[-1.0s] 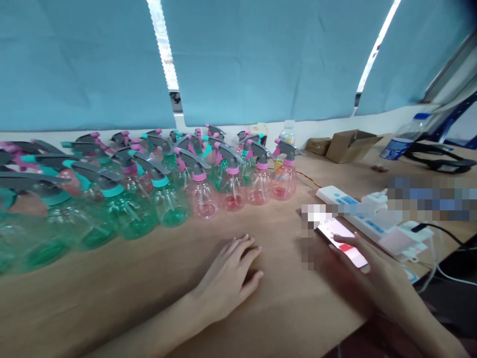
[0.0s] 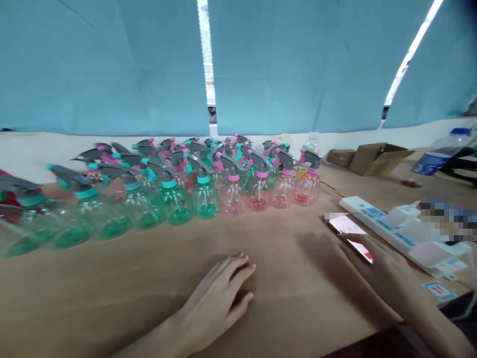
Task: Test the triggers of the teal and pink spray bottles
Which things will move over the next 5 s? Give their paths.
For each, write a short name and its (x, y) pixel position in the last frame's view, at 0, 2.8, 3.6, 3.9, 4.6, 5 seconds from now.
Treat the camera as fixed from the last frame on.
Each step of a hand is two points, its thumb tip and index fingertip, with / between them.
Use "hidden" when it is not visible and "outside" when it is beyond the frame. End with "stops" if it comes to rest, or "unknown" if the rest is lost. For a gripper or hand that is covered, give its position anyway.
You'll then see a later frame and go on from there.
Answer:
teal spray bottle with grey head: (16, 231) outside (192, 250) (194, 251) (196, 253) (193, 249)
left hand: (247, 295)/(256, 269) (39, 311)/(19, 281) (221, 275)/(207, 236) (223, 276)/(206, 233) (232, 304)/(215, 232) (220, 305)/(215, 243)
right hand: (343, 247)/(342, 239) (56, 297)/(78, 268) (199, 263)/(197, 223) (196, 261)/(193, 214) (180, 228)/(181, 221) (189, 226)/(190, 234)

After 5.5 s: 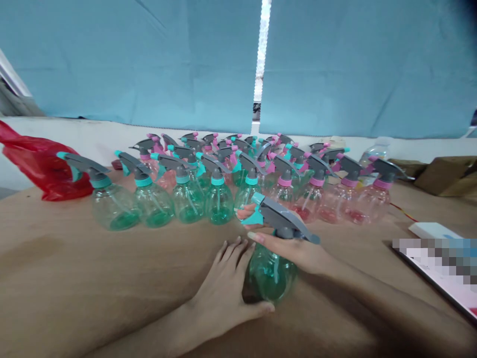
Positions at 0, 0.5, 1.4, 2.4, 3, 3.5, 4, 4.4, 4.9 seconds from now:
teal spray bottle with grey head: (274, 257) (273, 255) (283, 239) stops
left hand: (274, 312)/(260, 243) (274, 313)/(259, 247) (265, 298)/(255, 251) (264, 296)/(255, 253) (264, 296)/(255, 254) (264, 296)/(255, 254) (264, 295)/(256, 254) stops
right hand: (251, 238)/(241, 213) (252, 234)/(244, 219) (268, 212)/(263, 211) (267, 217)/(263, 216) (265, 216)/(262, 213) (265, 216)/(259, 211) (265, 214)/(259, 206) (267, 216)/(263, 211) (266, 215)/(257, 199)

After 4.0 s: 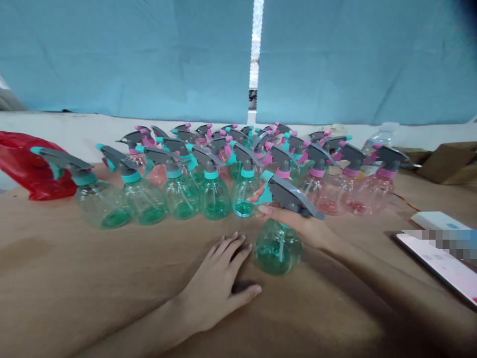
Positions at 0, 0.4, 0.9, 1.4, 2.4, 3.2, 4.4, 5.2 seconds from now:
teal spray bottle with grey head: (279, 232) (281, 232) (279, 232) (279, 232) (280, 235) (282, 236) (282, 236) (285, 250)
right hand: (261, 210)/(255, 201) (264, 211)/(259, 206) (261, 211)/(252, 193) (260, 212)/(253, 199) (261, 213)/(256, 208) (263, 213)/(256, 209) (262, 214)/(252, 190) (261, 222)/(260, 217)

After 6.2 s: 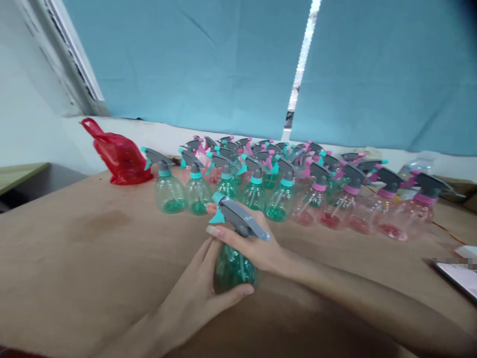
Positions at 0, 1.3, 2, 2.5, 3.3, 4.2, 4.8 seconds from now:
teal spray bottle with grey head: (236, 254) (137, 192) (138, 184) stops
teal spray bottle with grey head: (169, 188) (162, 192) (152, 206) (199, 251) (253, 246) (259, 237) (265, 235)
left hand: (245, 284)/(233, 229) (144, 195)/(134, 184) (131, 205)/(118, 188) (213, 248)/(202, 211) (277, 216)/(279, 201) (275, 215)/(280, 204) (286, 214)/(291, 197)
right hand: (208, 234)/(208, 212) (154, 168)/(163, 166) (142, 176)/(153, 178) (180, 237)/(207, 227) (263, 292)/(255, 225) (286, 269)/(274, 233) (286, 267)/(274, 233)

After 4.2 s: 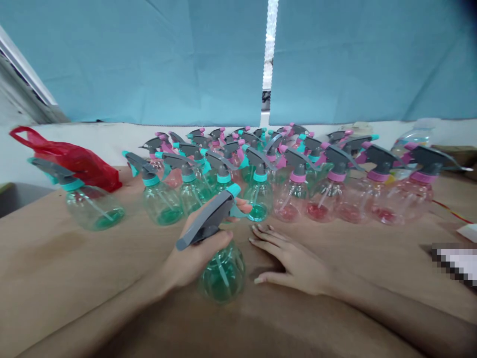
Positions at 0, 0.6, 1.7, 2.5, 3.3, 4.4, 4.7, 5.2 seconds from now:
teal spray bottle with grey head: (221, 257) (228, 253) (232, 249) (232, 250) (233, 248) (233, 248) (230, 251) (232, 247)
left hand: (233, 230)/(243, 213) (246, 228)/(255, 203) (250, 228)/(261, 199) (245, 226)/(251, 212) (248, 226)/(259, 211) (245, 221)/(254, 209) (241, 225)/(248, 225) (246, 221)/(251, 198)

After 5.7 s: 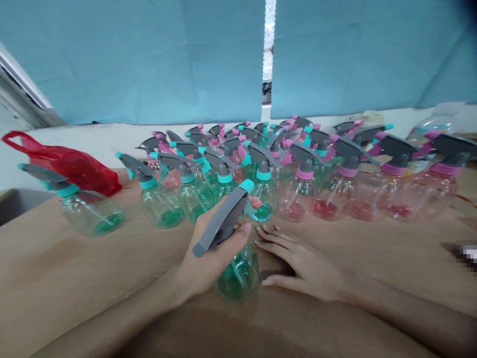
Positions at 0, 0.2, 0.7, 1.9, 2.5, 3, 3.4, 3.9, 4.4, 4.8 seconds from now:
left hand: (249, 224)/(256, 200) (250, 225)/(256, 199) (250, 222)/(256, 199) (246, 228)/(253, 207) (246, 221)/(254, 198) (247, 223)/(253, 200) (248, 223)/(254, 198) (242, 230)/(250, 225) (244, 223)/(251, 208) (245, 227)/(255, 203)

